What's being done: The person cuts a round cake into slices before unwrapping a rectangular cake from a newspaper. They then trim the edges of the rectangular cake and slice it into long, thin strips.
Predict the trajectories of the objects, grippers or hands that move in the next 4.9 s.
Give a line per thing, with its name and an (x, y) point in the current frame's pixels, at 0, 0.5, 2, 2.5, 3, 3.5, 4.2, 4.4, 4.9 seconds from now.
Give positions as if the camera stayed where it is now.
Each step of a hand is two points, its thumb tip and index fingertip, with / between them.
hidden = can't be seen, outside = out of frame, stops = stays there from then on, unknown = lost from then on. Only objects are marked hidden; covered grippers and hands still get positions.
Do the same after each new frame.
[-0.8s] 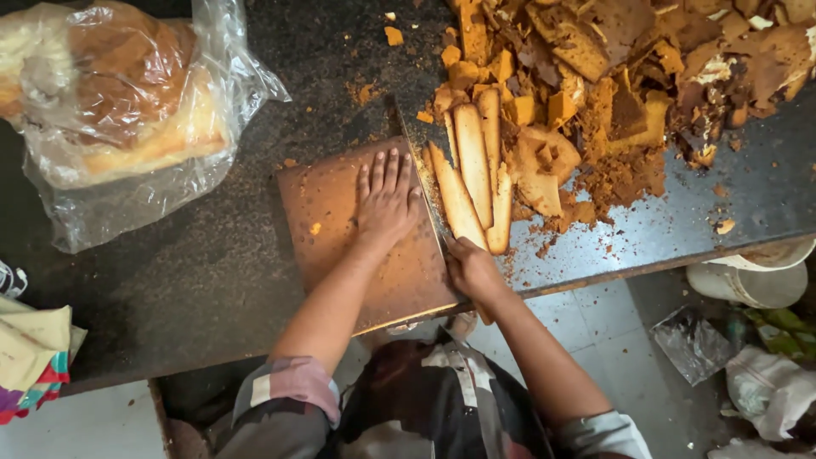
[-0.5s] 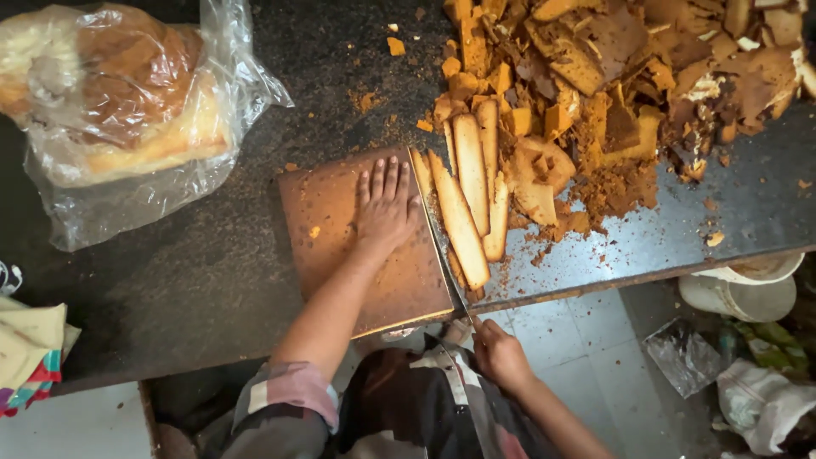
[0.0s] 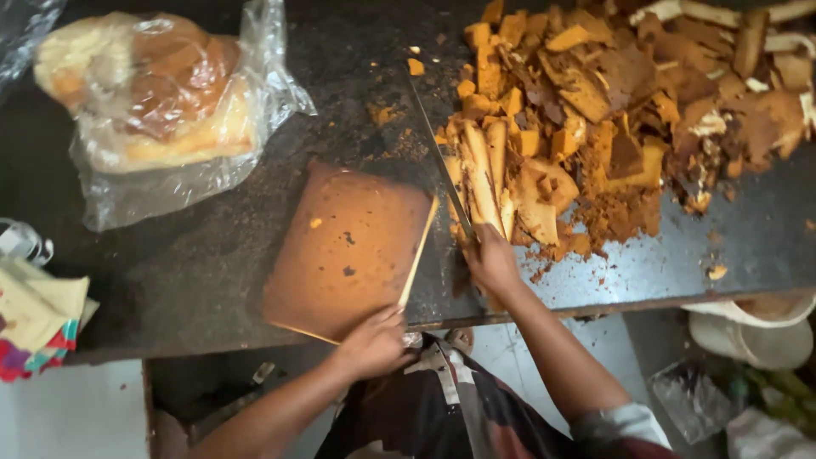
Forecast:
rectangular brown cake: (349, 252) (356, 251) (340, 245) (344, 242) stops
long knife with wooden handle: (449, 189) (443, 177) (428, 245) (434, 248) (439, 263) (464, 204) (446, 234) (448, 237) (447, 253)
flat pale cake edge strip: hidden hidden hidden hidden (424, 227) (441, 206) (444, 199) stops
left hand: (413, 362)/(401, 342) (312, 278)/(264, 262) (415, 232)/(402, 195) (419, 229)/(408, 193) (418, 230)/(407, 194) (412, 236)/(401, 199) (422, 246)/(410, 207) stops
right hand: (470, 242)/(474, 228) (455, 221)/(460, 210) (451, 320)/(448, 293) (452, 307)/(449, 285) (455, 327)/(455, 309) (468, 272)/(464, 283) (458, 280)/(458, 305) (460, 286)/(460, 310) (456, 298)/(457, 322)

